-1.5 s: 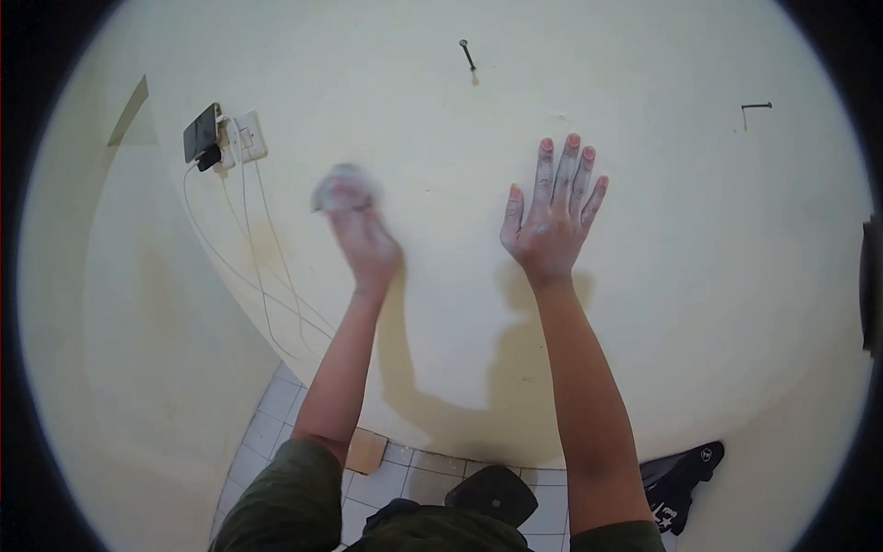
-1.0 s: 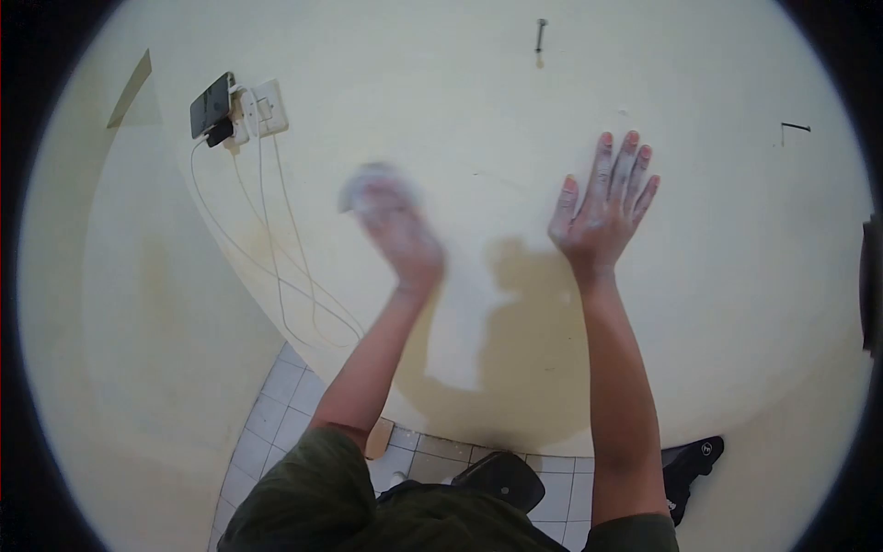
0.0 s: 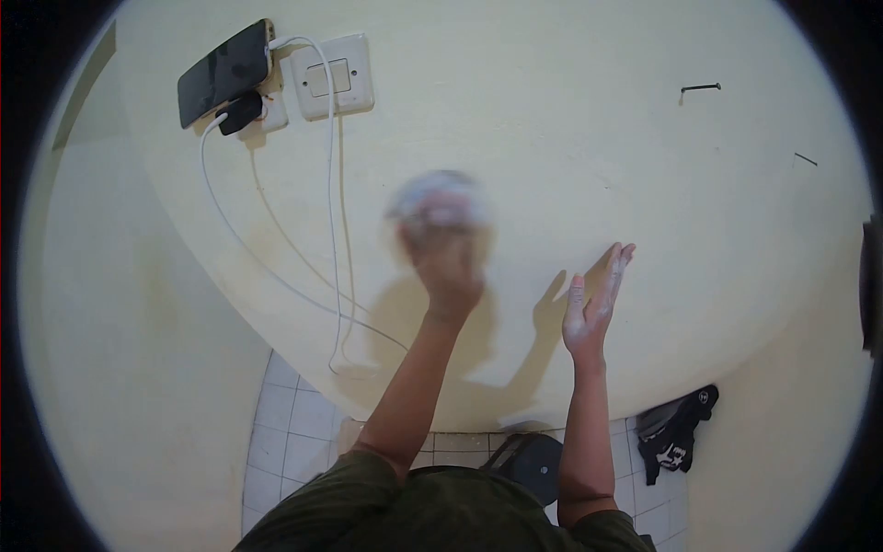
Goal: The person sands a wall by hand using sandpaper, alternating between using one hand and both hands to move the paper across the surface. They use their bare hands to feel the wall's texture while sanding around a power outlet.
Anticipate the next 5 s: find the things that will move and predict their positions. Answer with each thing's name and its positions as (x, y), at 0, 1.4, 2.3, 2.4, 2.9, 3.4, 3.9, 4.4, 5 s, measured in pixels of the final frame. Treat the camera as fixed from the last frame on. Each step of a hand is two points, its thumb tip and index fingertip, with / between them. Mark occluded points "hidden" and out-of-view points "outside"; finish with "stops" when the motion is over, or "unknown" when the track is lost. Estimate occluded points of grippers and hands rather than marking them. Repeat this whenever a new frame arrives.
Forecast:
white sandpaper with blue print: (440, 206) (525, 128) (582, 137) (661, 168) (608, 136) (561, 166) (672, 181) (553, 180) (614, 95)
left hand: (461, 235)/(463, 196) (391, 362)/(425, 332) (376, 369)/(408, 340) (386, 366)/(418, 339) (448, 363)/(475, 334) (501, 348)/(518, 316) (483, 339)/(491, 308) (471, 342)/(477, 309) (446, 347)/(455, 315)
right hand: (578, 276)/(622, 247) (476, 163)/(480, 106) (546, 167)/(553, 125) (610, 157)/(640, 133) (577, 169)/(581, 124) (552, 206)/(527, 166) (614, 192)/(637, 158) (540, 214)/(553, 174) (564, 126)/(586, 76)

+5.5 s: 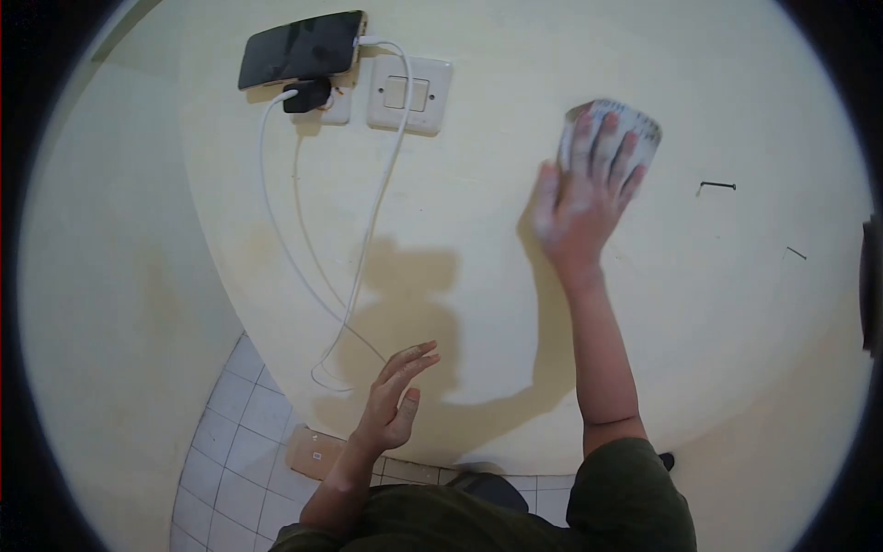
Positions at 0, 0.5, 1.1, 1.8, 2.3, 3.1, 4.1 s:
white sandpaper with blue print: (610, 139) (591, 144) (419, 236) (442, 291) (461, 290) (556, 203) (675, 220)
left hand: (421, 387)/(436, 357) (399, 394)/(413, 361) (368, 397)/(382, 369) (387, 384)/(404, 358) (423, 378)/(439, 351) (468, 386)/(484, 361) (500, 382)/(510, 359)
right hand: (549, 166)/(586, 115) (534, 181)/(540, 129) (433, 271)/(401, 254) (451, 325)/(420, 306) (479, 316)/(442, 308) (533, 248)/(523, 208) (650, 248)/(654, 219)

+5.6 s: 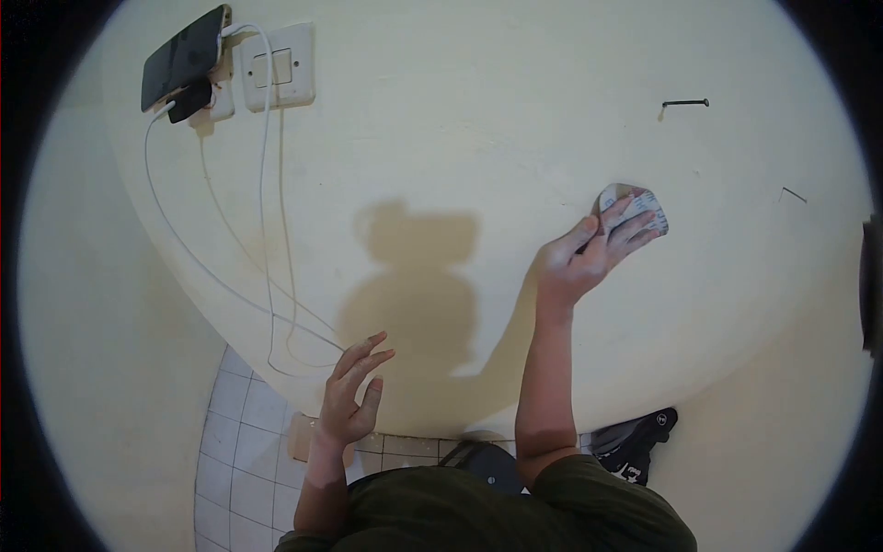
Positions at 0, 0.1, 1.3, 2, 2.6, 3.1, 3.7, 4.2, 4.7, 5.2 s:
white sandpaper with blue print: (632, 213) (626, 209) (612, 202) (502, 146) (454, 171) (390, 161) (499, 133) (590, 173) (605, 215) (523, 256)
left hand: (381, 376)/(392, 352) (382, 378)/(394, 353) (377, 379)/(383, 343) (334, 389)/(348, 355) (344, 389)/(366, 360) unknown
right hand: (578, 214)/(622, 194) (562, 212)/(604, 186) (568, 192)/(616, 171) (430, 162)/(456, 114) (429, 207)/(421, 164) (392, 203)/(361, 152) (457, 163)/(465, 115) (541, 190)/(562, 151) (563, 228)/(583, 195) (483, 282)/(496, 245)

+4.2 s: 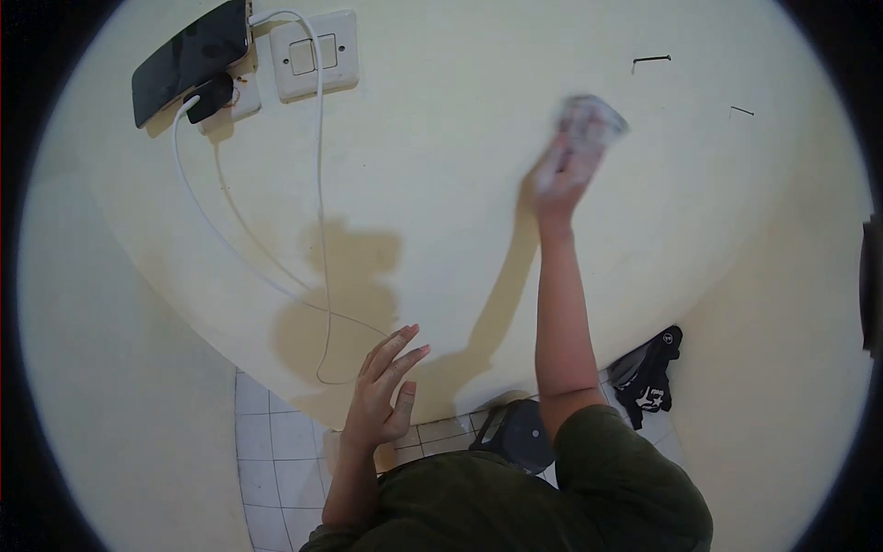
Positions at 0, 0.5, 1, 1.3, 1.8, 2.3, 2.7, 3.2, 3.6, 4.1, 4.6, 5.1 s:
white sandpaper with blue print: (592, 123) (604, 154) (542, 202) (543, 186) (609, 138) (629, 107) (605, 134) (593, 164) (564, 226) (566, 213) (546, 218) (503, 173)
left hand: (412, 382)/(425, 349) (446, 369)/(461, 341) (489, 352)/(497, 320) (499, 345)/(505, 313) (490, 336)/(492, 304) (520, 323)/(524, 291) (526, 335)/(531, 304) (521, 346)/(528, 314) (523, 356)/(530, 325) (526, 357)/(533, 325) (530, 351)/(537, 322) (525, 343)/(526, 314)
right hand: (554, 142)/(567, 108) (572, 171)/(584, 141) (512, 233)/(519, 197) (516, 212)/(530, 179) (569, 161)/(592, 125) (599, 133)/(612, 93) (584, 161)/(585, 124) (570, 190)/(575, 155) (543, 238)/(548, 207) (542, 230)/(547, 198) (519, 241)/(519, 214) (511, 201)/(514, 165)

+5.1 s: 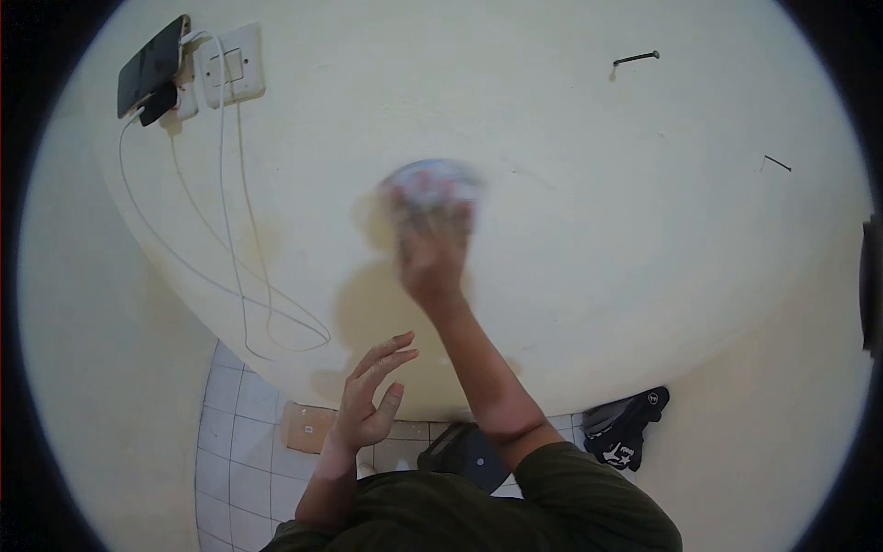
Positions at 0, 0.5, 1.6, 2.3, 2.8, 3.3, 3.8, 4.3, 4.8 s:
white sandpaper with blue print: (433, 189) (366, 185) (388, 134) (392, 133) (296, 193) (326, 126) (272, 224) (266, 165) (270, 187)
left hand: (403, 382)/(414, 351) (353, 394)/(362, 359) (297, 381)/(309, 354) (279, 385)/(290, 363) (276, 398)/(289, 376) (271, 395)/(284, 373) (272, 397)/(282, 375) (277, 396)/(288, 376) (278, 402)/(289, 382)
right hand: (441, 222)/(445, 181) (365, 220)/(359, 186) (353, 171)/(352, 133) (349, 173)/(335, 123) (315, 217)/(280, 189) (332, 167)/(299, 136) (289, 238)/(256, 226) (275, 205)/(243, 186) (283, 218)/(253, 205)

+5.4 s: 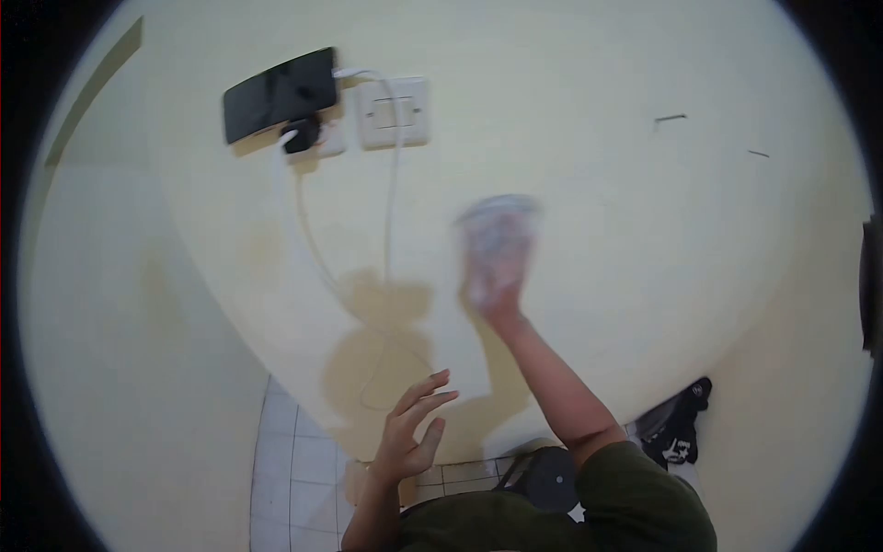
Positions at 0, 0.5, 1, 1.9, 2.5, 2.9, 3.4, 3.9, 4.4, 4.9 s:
white sandpaper with blue print: (498, 224) (477, 251) (487, 218) (465, 222) (446, 228) (443, 214) (560, 210) (540, 153) (557, 170) (607, 216)
left hand: (439, 419)/(452, 394) (457, 409)/(475, 386) (454, 402)/(469, 379) (503, 287)/(487, 236) (480, 233)/(440, 208) (481, 218)/(442, 197) (550, 230)/(549, 189) (552, 193)/(559, 151) (556, 223)/(578, 186) (589, 236)/(616, 231)
right hand: (481, 254)/(478, 226) (484, 282)/(453, 264) (478, 257)/(471, 218) (473, 263)/(465, 242) (651, 231)/(665, 203) (652, 233)/(661, 204) (650, 234)/(660, 207) (646, 239)/(657, 212) unknown

